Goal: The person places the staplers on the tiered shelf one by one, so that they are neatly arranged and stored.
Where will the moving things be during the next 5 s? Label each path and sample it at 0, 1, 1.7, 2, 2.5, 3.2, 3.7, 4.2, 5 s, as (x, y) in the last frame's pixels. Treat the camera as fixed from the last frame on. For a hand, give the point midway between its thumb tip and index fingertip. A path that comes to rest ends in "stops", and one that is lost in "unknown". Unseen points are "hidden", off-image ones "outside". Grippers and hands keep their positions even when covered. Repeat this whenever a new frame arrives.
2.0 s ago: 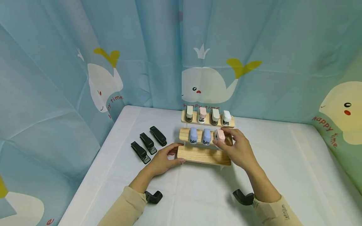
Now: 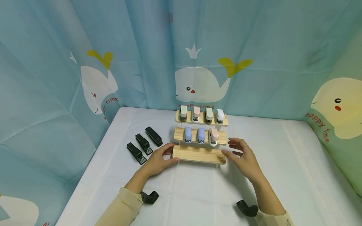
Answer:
left hand: (186, 152) (186, 152) (186, 152) (186, 152) (186, 152) (179, 148) (162, 145) (146, 145) (142, 149)
right hand: (232, 145) (228, 154) (227, 157) stops

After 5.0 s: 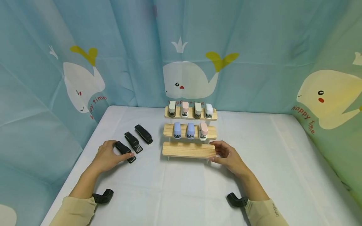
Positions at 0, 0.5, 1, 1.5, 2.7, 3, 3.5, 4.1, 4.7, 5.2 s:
black stapler: (125, 151) (122, 151) (122, 151) (124, 148) (139, 150) (143, 151) (153, 154) (167, 157) (177, 159) (185, 160)
left hand: (131, 147) (130, 147) (128, 145) (129, 143) (145, 145) (150, 147) (161, 149) (176, 153) (187, 156) (196, 158)

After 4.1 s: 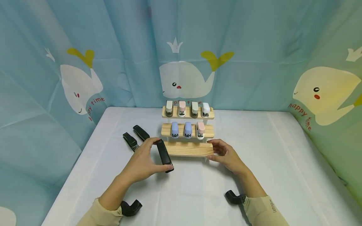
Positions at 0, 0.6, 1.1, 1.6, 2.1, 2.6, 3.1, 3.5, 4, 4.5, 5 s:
black stapler: (165, 156) (175, 158) (183, 159) (190, 158) (194, 158) (197, 156) (198, 152) stops
left hand: (173, 152) (185, 155) (193, 156) (200, 155) (204, 152) (204, 149) (205, 146) (205, 145) (206, 145) (205, 145) (200, 150)

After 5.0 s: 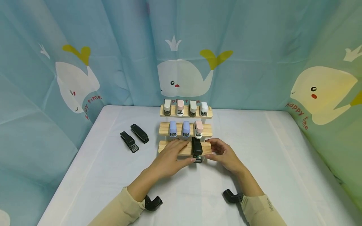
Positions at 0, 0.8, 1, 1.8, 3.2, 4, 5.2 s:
left hand: (199, 149) (180, 151) (175, 151) (154, 142) (135, 137) stops

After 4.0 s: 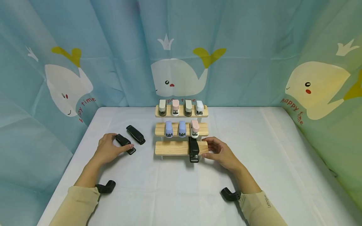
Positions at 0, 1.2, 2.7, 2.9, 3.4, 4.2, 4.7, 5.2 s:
black stapler: (125, 144) (126, 144) (140, 149) (143, 149) (149, 151) (161, 154) (167, 155) (172, 156)
left hand: (131, 140) (132, 139) (147, 144) (150, 144) (157, 146) (170, 150) (177, 151) (182, 152)

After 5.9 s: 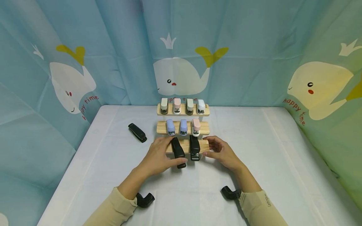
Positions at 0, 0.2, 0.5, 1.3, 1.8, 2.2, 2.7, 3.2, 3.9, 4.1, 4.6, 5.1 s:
left hand: (187, 147) (187, 147) (186, 146) (189, 144) (190, 144) (189, 144) (186, 145) (181, 146) (169, 144) (164, 143) (152, 136) (142, 131)

